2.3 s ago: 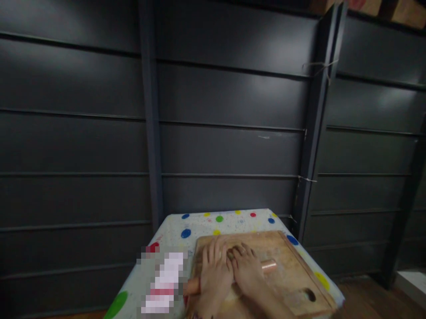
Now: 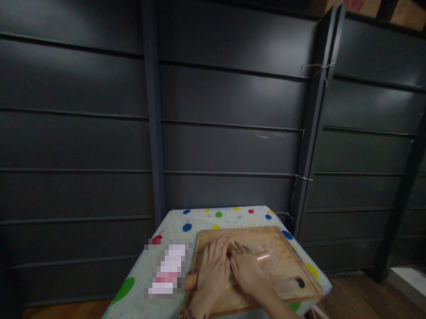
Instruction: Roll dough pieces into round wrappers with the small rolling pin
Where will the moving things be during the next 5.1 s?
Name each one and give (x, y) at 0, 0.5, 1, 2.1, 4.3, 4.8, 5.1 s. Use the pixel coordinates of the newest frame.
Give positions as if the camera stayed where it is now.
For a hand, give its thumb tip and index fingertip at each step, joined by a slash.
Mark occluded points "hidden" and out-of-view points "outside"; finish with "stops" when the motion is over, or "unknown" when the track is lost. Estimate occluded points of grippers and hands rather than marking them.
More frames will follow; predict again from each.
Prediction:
small wooden rolling pin with red label: (228, 269) (231, 268) (229, 267) (230, 268) (235, 243) (241, 239) (243, 237)
left hand: (220, 261)/(228, 242) (222, 261)/(226, 244) (211, 261)/(216, 252) (211, 258)/(214, 238) (201, 266)/(208, 244) (221, 289)/(226, 269) unknown
right hand: (234, 259)/(227, 249) (245, 241)/(240, 237) (242, 246)/(237, 238) (239, 248)/(236, 237) (253, 259)/(251, 253) unknown

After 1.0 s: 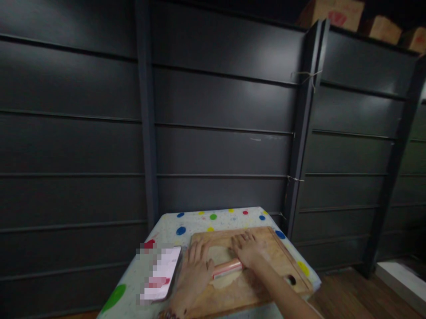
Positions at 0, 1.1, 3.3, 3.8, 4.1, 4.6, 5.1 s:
small wooden rolling pin with red label: (223, 269) (223, 270) (229, 245) (234, 241) stops
left hand: (205, 264)/(210, 255) (205, 261)/(208, 241) (194, 269)/(201, 247) (215, 292)/(220, 271) unknown
right hand: (236, 248)/(231, 240) (233, 249)/(230, 238) (246, 260)/(245, 254) unknown

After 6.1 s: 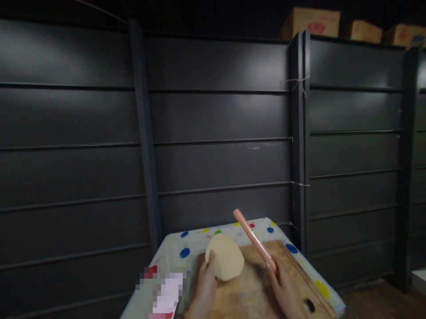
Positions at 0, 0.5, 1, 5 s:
small wooden rolling pin with red label: (257, 244) (247, 254) (241, 269) (241, 267)
right hand: (271, 268)/(268, 259) (264, 274)/(261, 265) (258, 277)/(253, 271) (239, 257)/(235, 255)

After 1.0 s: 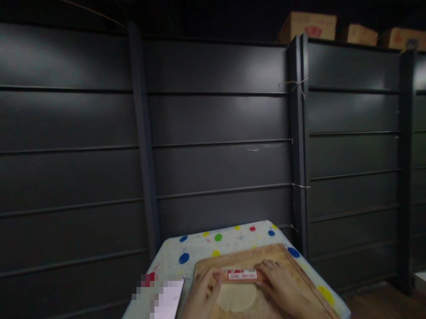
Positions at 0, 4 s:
right hand: (260, 284)/(255, 277) (241, 263)/(236, 261)

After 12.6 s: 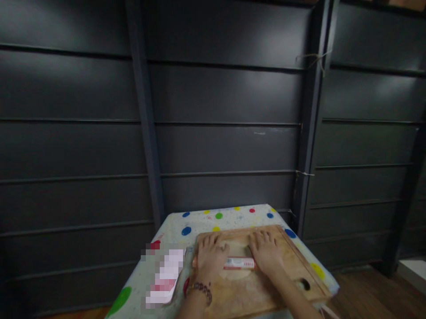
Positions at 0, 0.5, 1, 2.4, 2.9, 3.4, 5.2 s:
small wooden rolling pin with red label: (236, 263) (236, 262) (236, 270) (233, 254) (232, 251) (233, 255) (255, 225)
right hand: (255, 246)/(252, 238) (253, 242)/(252, 234) (256, 254)/(251, 246) (253, 224)/(254, 218) (249, 219)/(248, 214) (248, 230)/(245, 229) (261, 238)/(262, 235)

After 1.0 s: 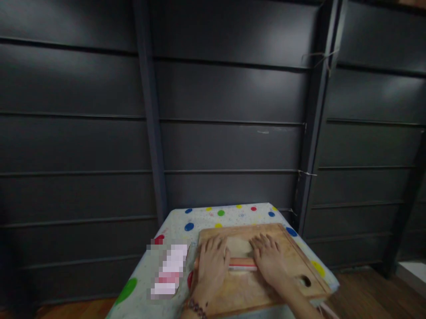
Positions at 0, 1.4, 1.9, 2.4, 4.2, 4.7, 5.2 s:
small wooden rolling pin with red label: (238, 264) (235, 249) (235, 246) (235, 250) (257, 222) stops
flat round dough wrapper: (239, 254) (239, 254) (239, 254) (239, 254) (233, 253) (234, 250) (234, 244)
left hand: (222, 253)/(227, 244) (220, 231)/(226, 225) (230, 226)/(226, 218) (231, 241)/(227, 245) (243, 277)/(250, 255) (235, 267)/(245, 255) (233, 247)/(243, 244)
right hand: (258, 250)/(252, 241) (255, 221)/(256, 215) (251, 215)/(250, 211) (250, 226)/(247, 225) (263, 234)/(264, 232) stops

